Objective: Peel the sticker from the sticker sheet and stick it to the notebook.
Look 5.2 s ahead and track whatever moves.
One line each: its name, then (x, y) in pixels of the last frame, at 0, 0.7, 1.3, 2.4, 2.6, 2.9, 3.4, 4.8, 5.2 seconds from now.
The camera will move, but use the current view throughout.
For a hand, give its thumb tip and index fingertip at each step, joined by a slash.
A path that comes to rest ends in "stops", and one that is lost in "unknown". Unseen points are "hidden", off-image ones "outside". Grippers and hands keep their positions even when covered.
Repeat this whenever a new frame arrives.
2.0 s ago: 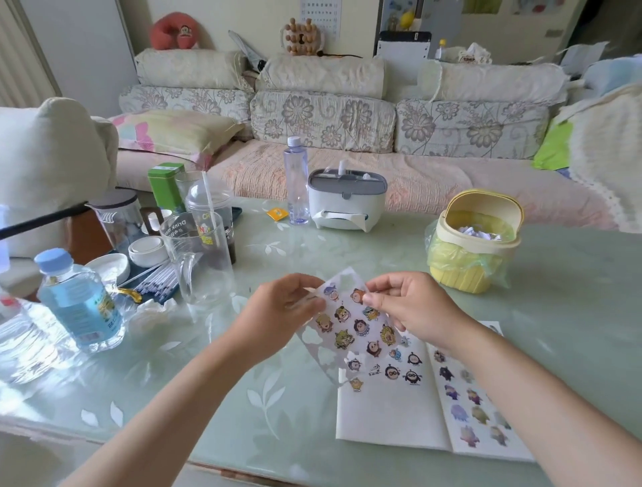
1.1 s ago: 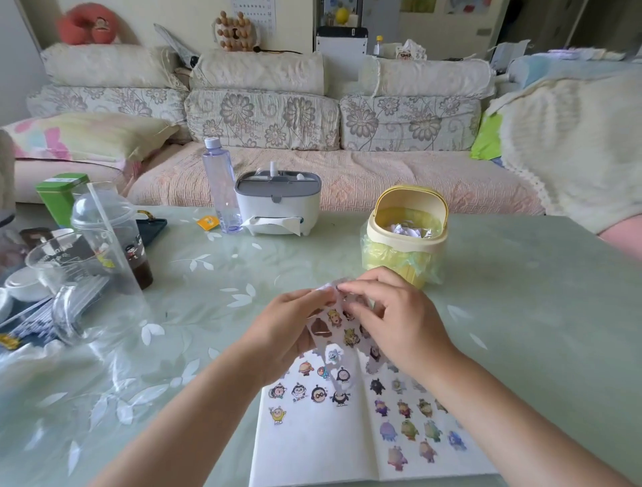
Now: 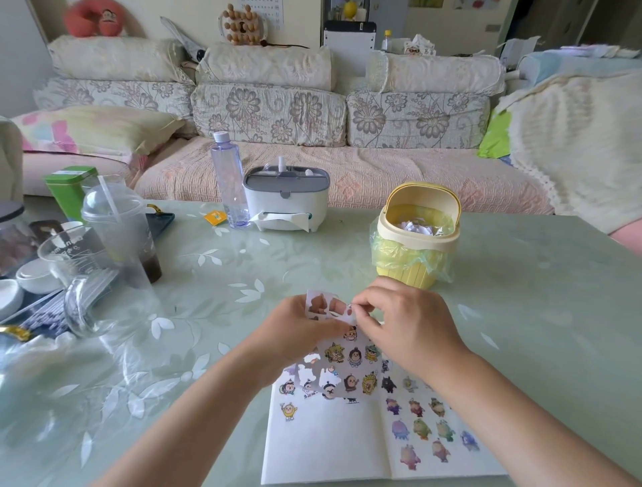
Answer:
cartoon sticker sheet: (341, 348) (329, 351) (327, 365) (307, 338) (262, 327) stops
blue and pink cartoon sticker: (350, 309) (349, 309) (344, 324) (359, 293) (345, 300) (350, 302) (354, 305) (353, 308) (354, 313)
left hand: (345, 330)/(348, 319) (333, 328)/(332, 309) (332, 345)/(342, 334) (304, 309)/(310, 298) (335, 300)/(346, 308) (340, 304)/(344, 299) (344, 304)/(354, 300) (347, 302)/(350, 315) (351, 306)/(353, 323)
right hand: (358, 302)/(355, 312) (357, 306)/(360, 326) (350, 320)/(348, 334) (360, 298)/(355, 296) (352, 302)/(343, 296) (362, 298)/(352, 290) (361, 304)/(358, 306) (353, 299)/(352, 311) (357, 309)/(356, 317)

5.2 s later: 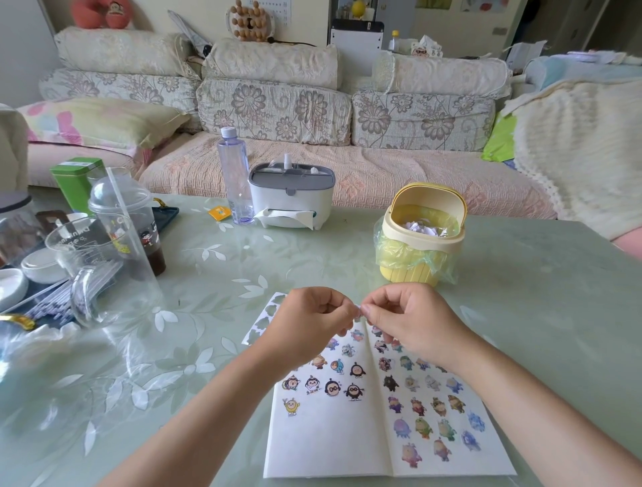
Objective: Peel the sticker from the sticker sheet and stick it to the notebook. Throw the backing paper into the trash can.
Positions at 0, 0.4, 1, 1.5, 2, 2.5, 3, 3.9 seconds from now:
blue and pink cartoon sticker: (359, 311) (360, 305) (360, 302) (363, 296) (364, 298) (369, 291) (380, 280) (353, 277)
small sticker backing paper: hidden hidden hidden hidden hidden (372, 291) (388, 278) hidden
left hand: (356, 304)/(357, 321) (355, 300)/(357, 314) (356, 296)/(356, 308) (359, 298)/(361, 306) (358, 296)/(360, 306) (363, 289)/(370, 300) (368, 279)/(372, 288) (345, 280)/(350, 289)
right hand: (362, 307)/(361, 315) (363, 300)/(358, 310) (367, 296)/(358, 307) (368, 292)/(362, 303) (368, 294)/(364, 302) (373, 289)/(368, 295) (395, 275)/(392, 280) (380, 249)/(371, 235)

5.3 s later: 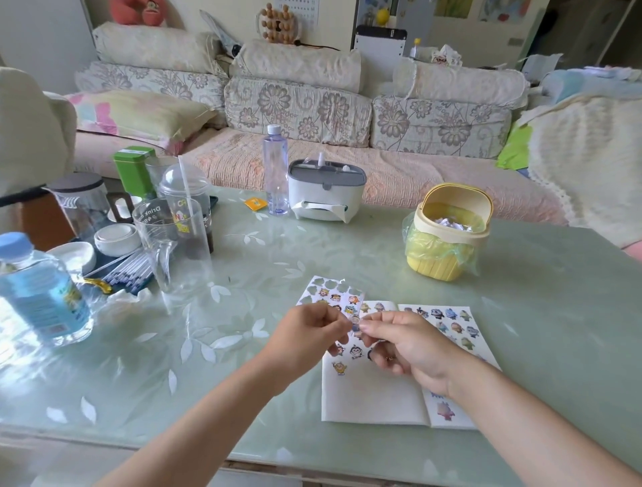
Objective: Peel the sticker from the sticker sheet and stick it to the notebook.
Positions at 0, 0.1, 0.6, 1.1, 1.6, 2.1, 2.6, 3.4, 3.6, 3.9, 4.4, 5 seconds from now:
blue and pink cartoon sticker: (355, 325) (355, 324) (366, 332) (360, 369) stops
left hand: (346, 321)/(343, 333) (346, 323)/(346, 333) (344, 331)/(348, 329) (352, 374)/(355, 348) (347, 377)/(357, 362) (352, 400)/(361, 382) (349, 392)/(362, 371) (358, 404)/(365, 376) (354, 403)/(359, 380) (355, 377)/(363, 373) (324, 323)/(335, 299) (307, 303)/(324, 291)
right hand: (359, 326)/(356, 331) (360, 325)/(357, 328) (371, 328)/(373, 337) (357, 361)/(361, 368) (357, 369)/(359, 349) (386, 389)/(357, 367) (382, 400)/(367, 378) (367, 407)/(363, 370) (374, 408)/(368, 385) (375, 372)/(361, 363) (343, 336)/(340, 304) (366, 315)/(357, 313)

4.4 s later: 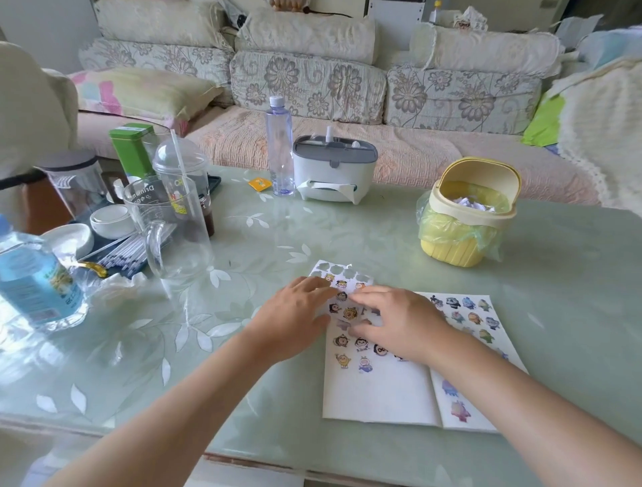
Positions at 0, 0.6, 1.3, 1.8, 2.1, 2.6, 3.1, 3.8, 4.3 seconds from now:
cartoon sticker sheet: (338, 285) (340, 290) (339, 280) (368, 303) (371, 299) (370, 290) (370, 303) (370, 318) (365, 343)
pink and orange cartoon sticker: hidden hidden (323, 264) (358, 285) (363, 279) (359, 262) (363, 274) (362, 281) hidden
left hand: (328, 311)/(340, 286) (309, 290)/(328, 277) (313, 276)/(327, 271) (348, 292)/(353, 261) (359, 277)/(358, 281) (367, 282)/(369, 278) (368, 283)/(351, 257) (356, 296)/(359, 277) (354, 333)/(367, 310)
right hand: (348, 327)/(345, 291) (374, 304)/(364, 302) (389, 286)/(362, 274) (377, 270)/(374, 276) (383, 268)/(378, 253) (369, 268)/(362, 266) (369, 276)/(367, 282) (367, 275)/(366, 282) (359, 317)/(353, 314)

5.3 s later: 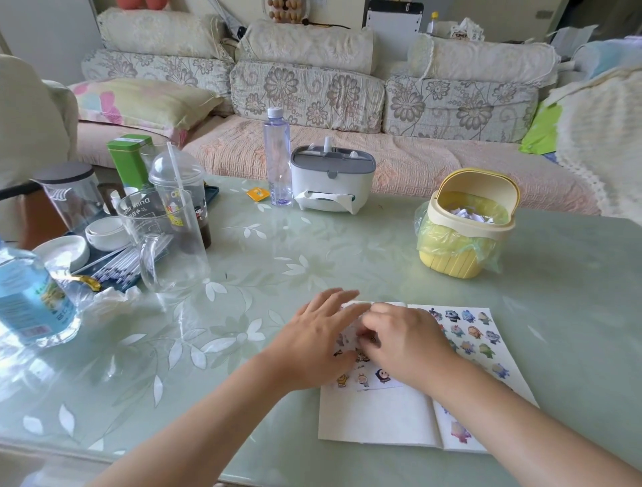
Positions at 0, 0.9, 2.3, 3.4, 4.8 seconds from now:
cartoon sticker sheet: (361, 363) (350, 310) (320, 303) stops
pink and orange cartoon sticker: hidden (385, 320) (406, 306) (402, 295) (399, 306)
left hand: (350, 350)/(368, 303) (354, 300)/(359, 309) (401, 306)/(403, 315) (397, 293)/(401, 304) (394, 303)/(394, 314)
right hand: (366, 341)/(370, 341) (390, 324)/(382, 318) (411, 310)/(413, 314) (403, 294)/(402, 303) (404, 307)/(405, 324)

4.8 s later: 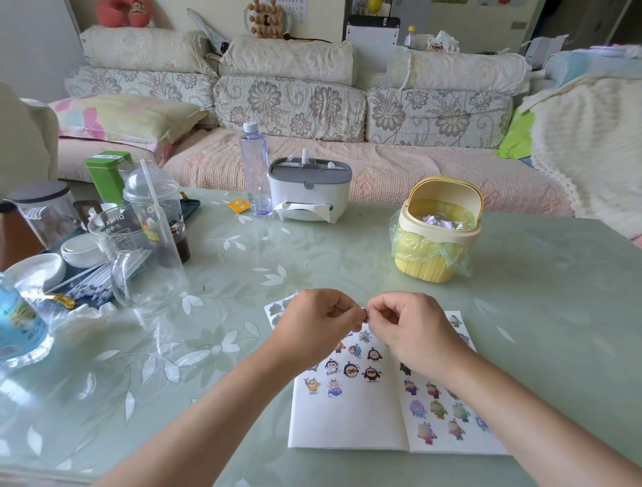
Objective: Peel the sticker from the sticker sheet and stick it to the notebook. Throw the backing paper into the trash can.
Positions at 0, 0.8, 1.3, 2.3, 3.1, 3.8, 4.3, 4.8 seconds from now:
pink and orange cartoon sticker: (365, 313) (368, 301) (369, 304) (398, 282) (367, 259) (379, 298) (373, 321) (358, 395)
small sticker backing paper: hidden hidden hidden (402, 281) (429, 207) hidden hidden hidden
left hand: (360, 310)/(360, 321) (362, 299)/(364, 308) (360, 305)/(366, 313) (393, 280)/(396, 291) (357, 256)/(362, 267) (367, 304)/(367, 304) (363, 318)/(363, 334) (332, 372)/(351, 354)
right hand: (370, 314)/(370, 330) (371, 298)/(368, 311) (374, 302)/(370, 313) (402, 279)/(398, 284) (430, 209)/(428, 202) (380, 292)/(381, 304) (375, 309)/(373, 326) (354, 386)/(359, 393)

